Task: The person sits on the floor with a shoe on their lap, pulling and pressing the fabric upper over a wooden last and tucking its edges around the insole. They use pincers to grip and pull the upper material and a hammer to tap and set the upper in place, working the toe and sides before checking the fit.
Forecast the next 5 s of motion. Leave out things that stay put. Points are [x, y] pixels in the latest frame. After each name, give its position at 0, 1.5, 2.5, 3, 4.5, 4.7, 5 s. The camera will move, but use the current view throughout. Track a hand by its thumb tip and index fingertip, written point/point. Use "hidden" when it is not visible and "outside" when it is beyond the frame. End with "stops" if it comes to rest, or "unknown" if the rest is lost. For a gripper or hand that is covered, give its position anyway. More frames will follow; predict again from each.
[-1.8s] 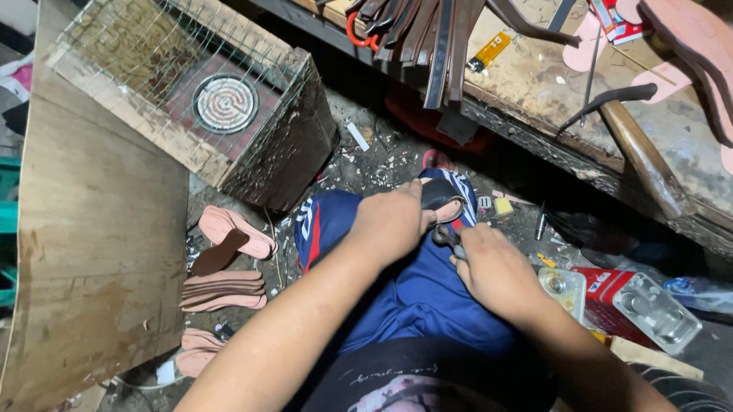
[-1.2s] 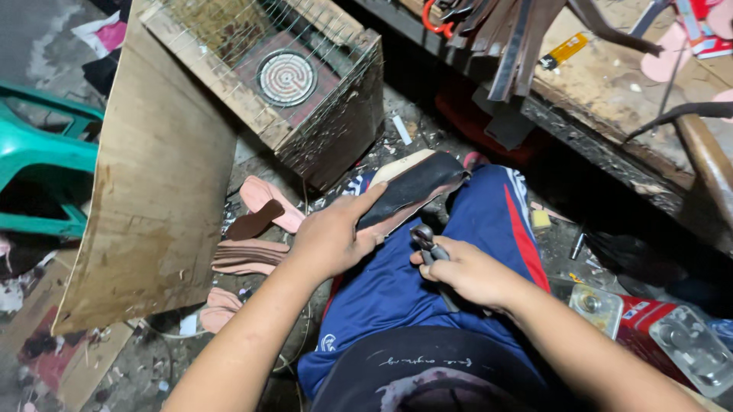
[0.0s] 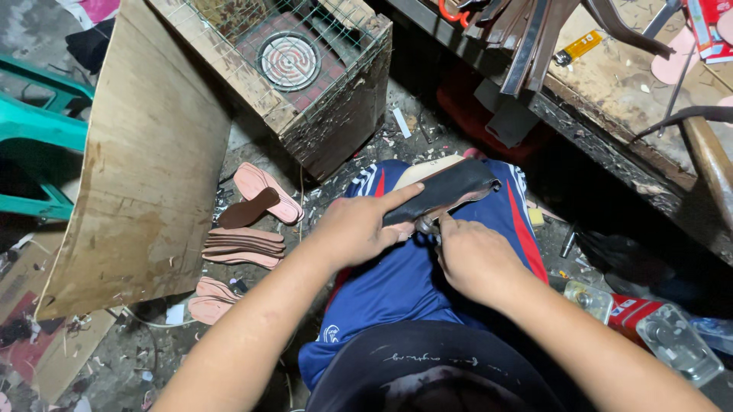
black shoe on wooden last: [433, 192] [440, 197] [442, 193] [443, 192] [449, 188] stops
metal pincers with grey handles: [435, 237] [438, 244] [441, 230] [443, 232] [462, 234] [460, 248] [455, 230]
left hand: [409, 233]/[417, 185] [410, 233]/[420, 205] [416, 221]/[432, 191] [420, 217]/[436, 188] [426, 214]/[442, 176] [427, 218]/[442, 179] [429, 220]/[443, 182]
right hand: [443, 250]/[448, 224] [441, 260]/[453, 251] [448, 247]/[458, 233] [461, 249]/[462, 232] [456, 248]/[459, 237] [445, 245]/[440, 249] [454, 246]/[462, 240]

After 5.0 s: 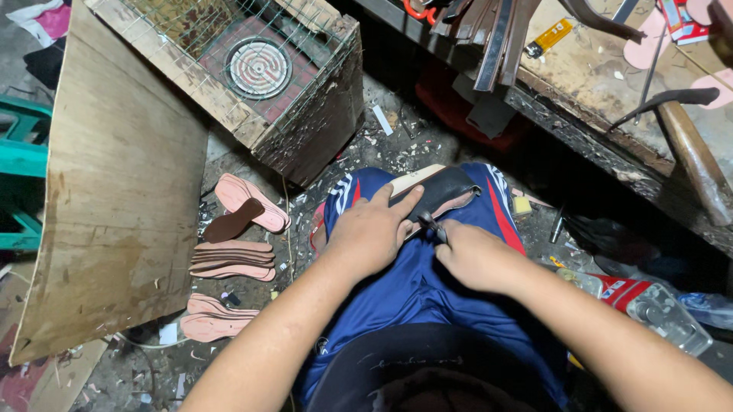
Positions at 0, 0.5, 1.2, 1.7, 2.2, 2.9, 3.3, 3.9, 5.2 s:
black shoe on wooden last: [428, 196] [430, 192] [430, 190] [435, 187] [415, 213] [413, 216] [409, 216] [393, 194] [404, 199]
metal pincers with grey handles: [438, 235] [444, 251] [476, 270] [506, 312] stops
wooden-handled cobbler's hammer: [687, 144] [687, 144] [687, 144] [687, 144] [671, 157] [487, 228] [434, 227] [453, 216] [428, 234]
left hand: [409, 228]/[420, 188] [420, 215]/[421, 176] [422, 205]/[405, 167] [438, 198]/[399, 183] [382, 248]/[376, 222] [386, 238]/[380, 225] [387, 239]/[381, 229] [361, 224]/[355, 190] [378, 258]/[364, 213]
right hand: [437, 251]/[445, 243] [439, 245]/[427, 243] [475, 297]/[469, 251] [582, 237]/[606, 203] [636, 197]/[654, 186] [478, 252]/[496, 237] [444, 254]/[456, 236] [457, 239]/[462, 201] [452, 263]/[449, 217]

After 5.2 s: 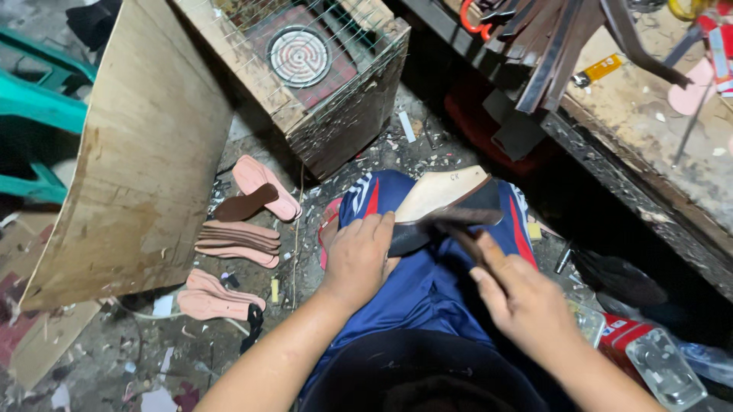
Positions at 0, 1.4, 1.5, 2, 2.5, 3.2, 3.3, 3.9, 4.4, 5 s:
black shoe on wooden last: [433, 206] [462, 248] [458, 245] [397, 244] [399, 265] [398, 260] [399, 248] [388, 256] [393, 254] [395, 209]
metal pincers with grey handles: [527, 332] [527, 332] [527, 332] [527, 332] hidden hidden hidden hidden [542, 304] [456, 300]
wooden-handled cobbler's hammer: [472, 243] outside stops
left hand: [397, 261]/[392, 214] [409, 282]/[432, 262] [408, 262]/[430, 246] [364, 201]/[414, 211] [395, 247]/[421, 233] [384, 228]/[407, 226] [387, 228]/[403, 218] [366, 154]/[397, 173] [374, 163]/[390, 176] [395, 145]/[406, 155]
right hand: [475, 276]/[480, 230] [530, 224]/[514, 204] [497, 231]/[484, 224] [458, 404]/[511, 335] [404, 240]/[400, 194] [404, 216]/[399, 186] [426, 212]/[424, 182] [436, 238]/[437, 226] [507, 323]/[524, 287] [468, 297]/[411, 262]

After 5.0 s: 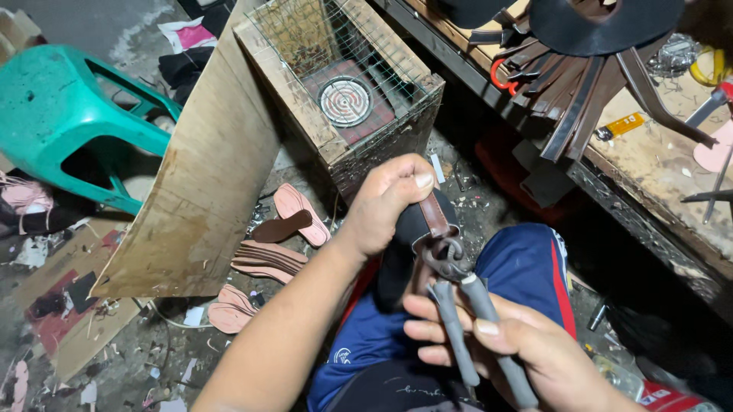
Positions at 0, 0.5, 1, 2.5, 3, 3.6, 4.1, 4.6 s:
black shoe on wooden last: [419, 238] [406, 230] [399, 229] [407, 237] [415, 307] [394, 198] [394, 195] [412, 190]
metal pincers with grey handles: [464, 307] [437, 295] [422, 287] [478, 281] [530, 374] [548, 359] stops
left hand: [423, 182]/[433, 192] [410, 180]/[415, 186] [399, 183]/[410, 187] [414, 250]/[413, 204] [423, 343]/[411, 274] [407, 194]/[380, 135] [404, 173]/[384, 116] [428, 196]/[401, 130]
right hand: [481, 322]/[431, 289] [459, 298]/[406, 283] [426, 292]/[392, 273] [471, 308]/[460, 283] [535, 399]/[538, 348] [718, 196]/outside [664, 147]/[670, 163] [683, 170]/[728, 158]

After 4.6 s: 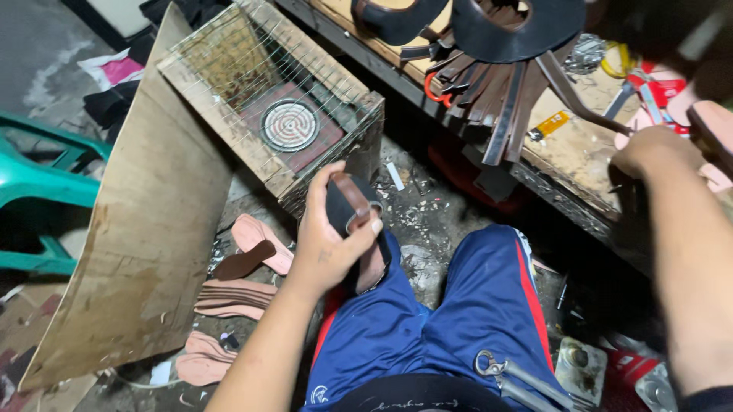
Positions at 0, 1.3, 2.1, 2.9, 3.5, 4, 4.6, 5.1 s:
black shoe on wooden last: [357, 223] [392, 234] [393, 279] [363, 272] [340, 254] [342, 234] [378, 242] [380, 245]
metal pincers with grey handles: [521, 383] [521, 383] [521, 383] [521, 383] [521, 383] [521, 383] [432, 302] [417, 277]
thin metal rod tool: hidden [418, 276] [400, 295] [373, 269] [614, 190] [601, 173] stops
left hand: [375, 226]/[336, 164] [404, 262]/[375, 192] [417, 309]/[406, 246] [362, 278]/[358, 249] [314, 211]/[317, 204] [362, 255]/[331, 189] [386, 274]/[385, 209] [395, 273]/[386, 214]
right hand: [607, 160]/[643, 145] [445, 281]/[431, 271] [447, 283]/[444, 268] [403, 262]/[404, 264] [598, 115]/[593, 132] [520, 328]/[528, 319] [431, 316]/[418, 294] [415, 286]/[424, 268]

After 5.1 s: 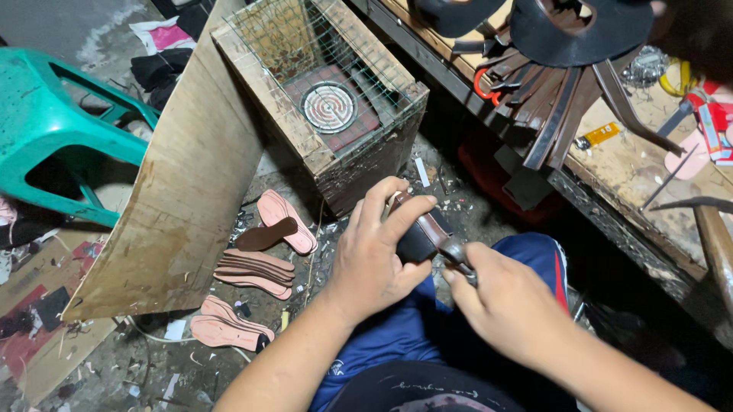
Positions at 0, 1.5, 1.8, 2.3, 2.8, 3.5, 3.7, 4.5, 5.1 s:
black shoe on wooden last: [418, 231] [382, 246] [375, 243] [396, 253] [380, 237] [377, 253] [374, 246] [362, 252] [352, 250]
metal pincers with grey handles: [460, 263] [404, 278] [404, 283] [431, 285] [410, 266] [407, 274] [408, 269] [405, 302] [371, 277]
left hand: [428, 260]/[430, 201] [385, 258]/[390, 223] [372, 256]/[375, 218] [393, 273]/[399, 230] [388, 245]/[386, 215] [376, 262]/[375, 232] [374, 256]/[369, 228] [358, 263]/[351, 234] [352, 257]/[335, 227]
right hand: [446, 276]/[456, 261] [400, 296]/[415, 280] [394, 307]/[391, 300] [434, 311]/[428, 304] [408, 282]/[417, 261] [400, 288]/[421, 275] [390, 291]/[411, 282] [371, 294]/[377, 294] [356, 287]/[377, 275]

